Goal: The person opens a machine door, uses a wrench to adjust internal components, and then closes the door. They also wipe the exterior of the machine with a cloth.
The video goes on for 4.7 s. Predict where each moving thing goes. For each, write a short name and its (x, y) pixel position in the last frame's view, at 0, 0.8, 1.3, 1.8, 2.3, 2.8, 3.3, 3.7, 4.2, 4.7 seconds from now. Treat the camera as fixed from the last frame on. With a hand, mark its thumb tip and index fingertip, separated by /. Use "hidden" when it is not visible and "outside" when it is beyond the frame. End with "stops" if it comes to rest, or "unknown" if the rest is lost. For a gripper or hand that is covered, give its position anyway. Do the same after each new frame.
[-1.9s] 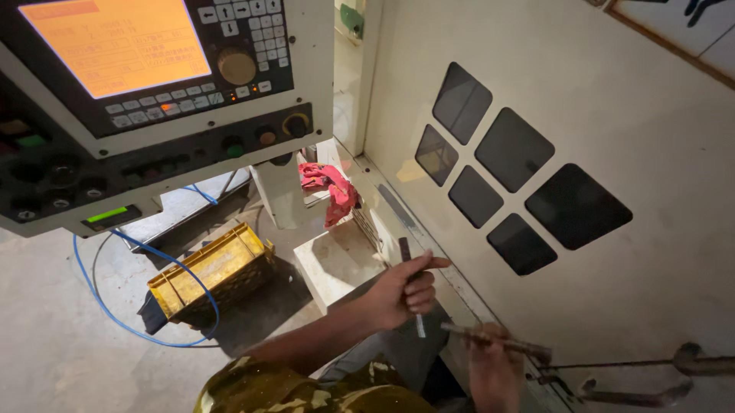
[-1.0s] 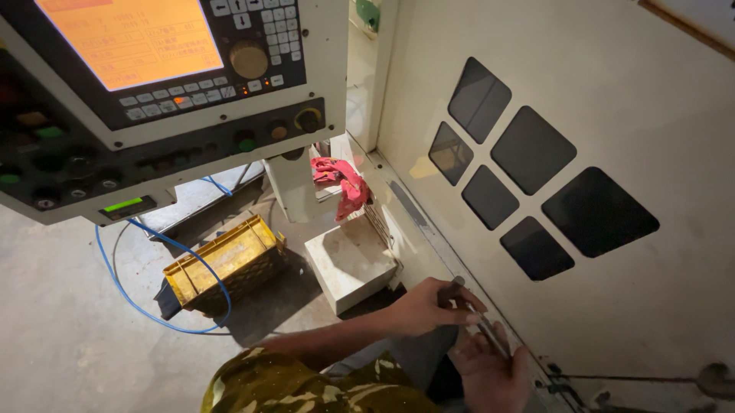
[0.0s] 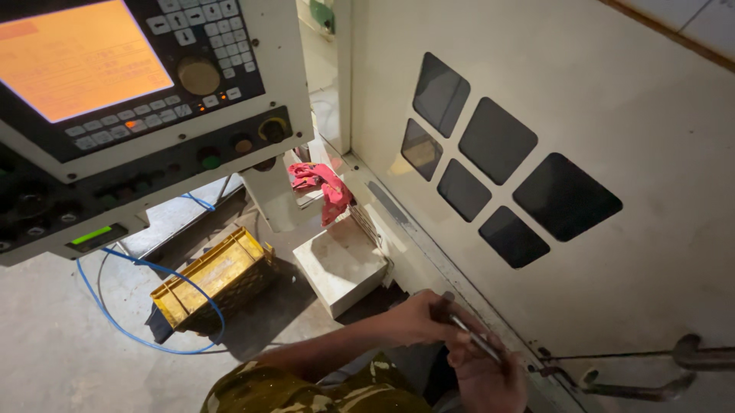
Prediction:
sliding machine door with large handle: (525, 168) (525, 168) (525, 168) (525, 168) (525, 168) (525, 168) (525, 168) (542, 159) (537, 168) (511, 145)
short steel rod: (442, 306) (445, 315) (451, 320) (503, 339) (597, 364) (655, 393) outside outside outside (619, 347)
short steel rod: (480, 341) (491, 344) (492, 359) (556, 411) outside outside outside outside outside outside
left hand: (464, 335)/(477, 331) (463, 330)/(478, 324) (470, 335)/(480, 341) (528, 350)/(547, 368) (631, 391)/(671, 393) outside outside outside outside (668, 375)/(709, 335)
right hand: (518, 349)/(485, 331) (532, 355)/(492, 334) (535, 377)/(491, 340) outside/(567, 411) outside outside outside outside outside outside

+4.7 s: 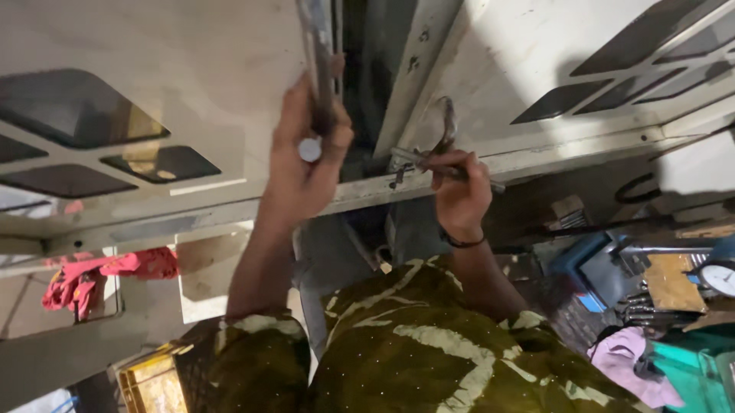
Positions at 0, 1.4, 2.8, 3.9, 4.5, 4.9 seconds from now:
sliding machine door with large handle: (80, 103) outside outside outside outside outside
short steel rod: (310, 150) hidden outside outside outside outside
short steel rod: (448, 170) (193, 136) (136, 18) hidden (125, 6) (116, 23)
left hand: (348, 124)/(321, 69) outside outside outside outside outside
right hand: (482, 158)/(443, 166) (222, 131)/(203, 126) (123, 7)/(121, 20) outside (119, 6)/(113, 9) outside/(106, 9)

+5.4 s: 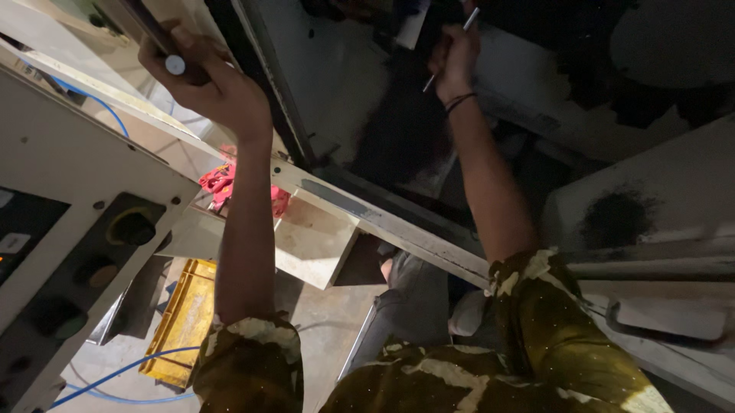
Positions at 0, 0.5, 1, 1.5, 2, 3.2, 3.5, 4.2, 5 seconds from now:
sliding machine door with large handle: (167, 75) (167, 85) (271, 92) (409, 123) (547, 165) outside stops
sliding machine door with small handle: (678, 315) (678, 315) (678, 315) (678, 315) outside outside outside outside outside
short steel rod: (183, 69) (187, 56) (265, 87) (541, 233) (720, 336) outside outside outside outside
short steel rod: (451, 49) (469, 75) outside (711, 364) (671, 326) outside outside outside outside
left hand: (182, 39)/(174, 26) (204, 46)/(188, 32) (277, 75)/(294, 65) (585, 222)/(582, 196) outside outside outside outside outside
right hand: (448, 27)/(450, 26) (468, 53)/(468, 55) outside (711, 342)/(703, 328) (672, 314)/(659, 326) outside outside outside outside

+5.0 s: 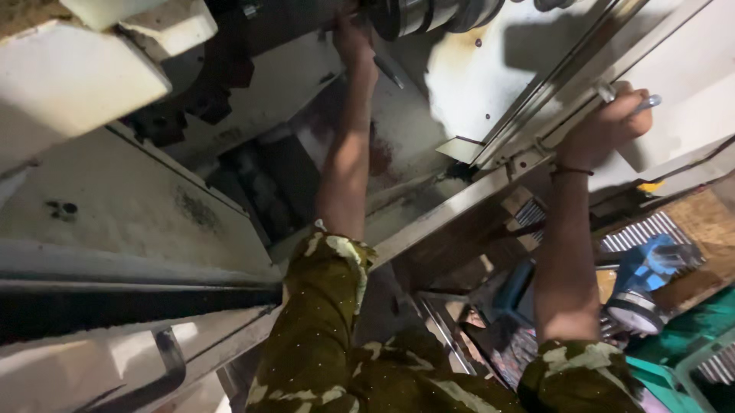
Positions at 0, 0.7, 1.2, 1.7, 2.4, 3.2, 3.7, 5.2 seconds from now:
sliding machine door with large handle: (80, 373) (80, 373) (80, 373) (80, 373) (80, 373) (80, 373) (80, 373) outside
sliding machine door with small handle: (626, 63) (615, 66) (616, 57) (617, 52) (612, 57) (602, 52) (605, 30) (312, 169)
short steel rod: (634, 109) (641, 104) (631, 106) (636, 101) (632, 105) (606, 110) (548, 143) (163, 404)
left hand: (336, 10)/(352, 1) (354, 27)/(341, 17) (353, 47)/(335, 23) (360, 42)/(336, 21) (360, 43)/(341, 26) (365, 29)/(348, 9) (387, 110)/(384, 119) outside
right hand: (639, 93)/(624, 91) (643, 89)/(617, 97) (632, 92)/(608, 100) (637, 86)/(613, 95) (631, 91)/(610, 97) (609, 100)/(586, 106) (549, 121)/(525, 129) (127, 394)/(141, 380)

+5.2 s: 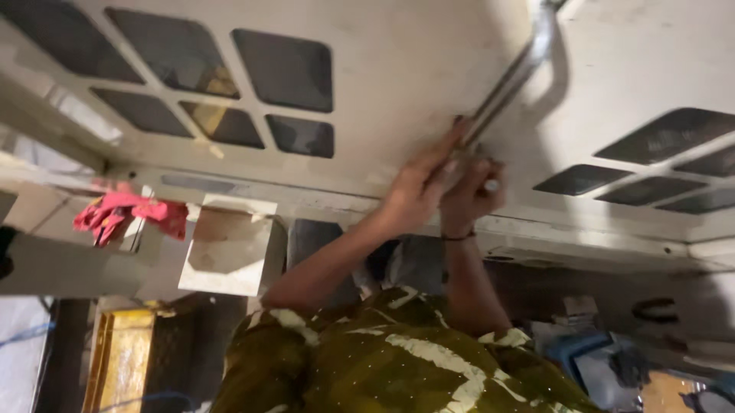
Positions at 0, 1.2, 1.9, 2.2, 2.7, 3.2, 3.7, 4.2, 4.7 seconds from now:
sliding machine door with large handle: (241, 69) (333, 8) stops
sliding machine door with small handle: (643, 115) hidden (627, 140) stops
short steel rod: (487, 187) (29, 270) (331, 230) (445, 246) (586, 230) (573, 225) (567, 227) (565, 229) (561, 227)
steel rod with shiny machined end: hidden hidden (291, 218) (423, 218) (569, 180) (559, 177) (556, 180) stops
left hand: (452, 162)/(462, 118) outside (174, 181)/(241, 160) (355, 149)/(419, 143) (565, 168)/(591, 122) (554, 177)/(583, 149) stops
right hand: (487, 163)/(476, 168) (18, 287)/outside (306, 231)/(303, 211) (415, 235)/(423, 220) (576, 210)/(537, 212) (558, 205)/(531, 213) (555, 206)/(530, 216) (548, 207)/(525, 214) (544, 205)/(524, 200)

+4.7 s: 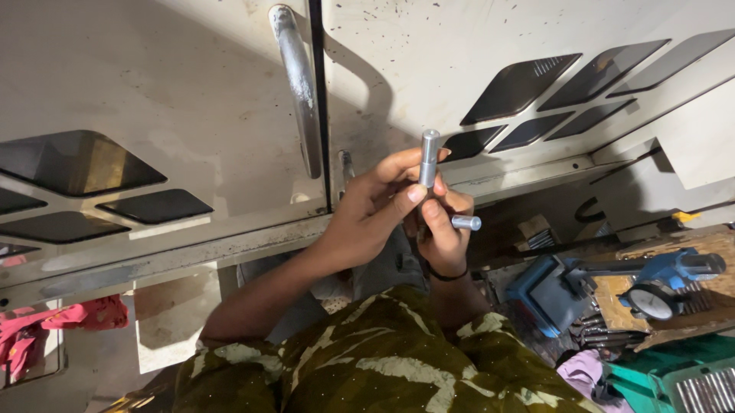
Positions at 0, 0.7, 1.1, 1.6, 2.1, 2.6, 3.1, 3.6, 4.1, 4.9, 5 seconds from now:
left hand: (423, 191)/(440, 154) (411, 183)/(420, 162) (415, 196)/(416, 167) (415, 191)/(408, 164) (413, 189)/(423, 148) (415, 189)/(423, 148) (416, 190)/(426, 147) (413, 189)/(424, 149) stops
right hand: (432, 207)/(416, 205) (438, 205)/(410, 195) (430, 206)/(407, 197) (431, 207)/(408, 200) (429, 211)/(405, 202) (430, 212)/(408, 200) (430, 210)/(409, 206) (430, 209)/(406, 198) (426, 211)/(400, 204) (430, 209)/(403, 205) (429, 211)/(401, 210)

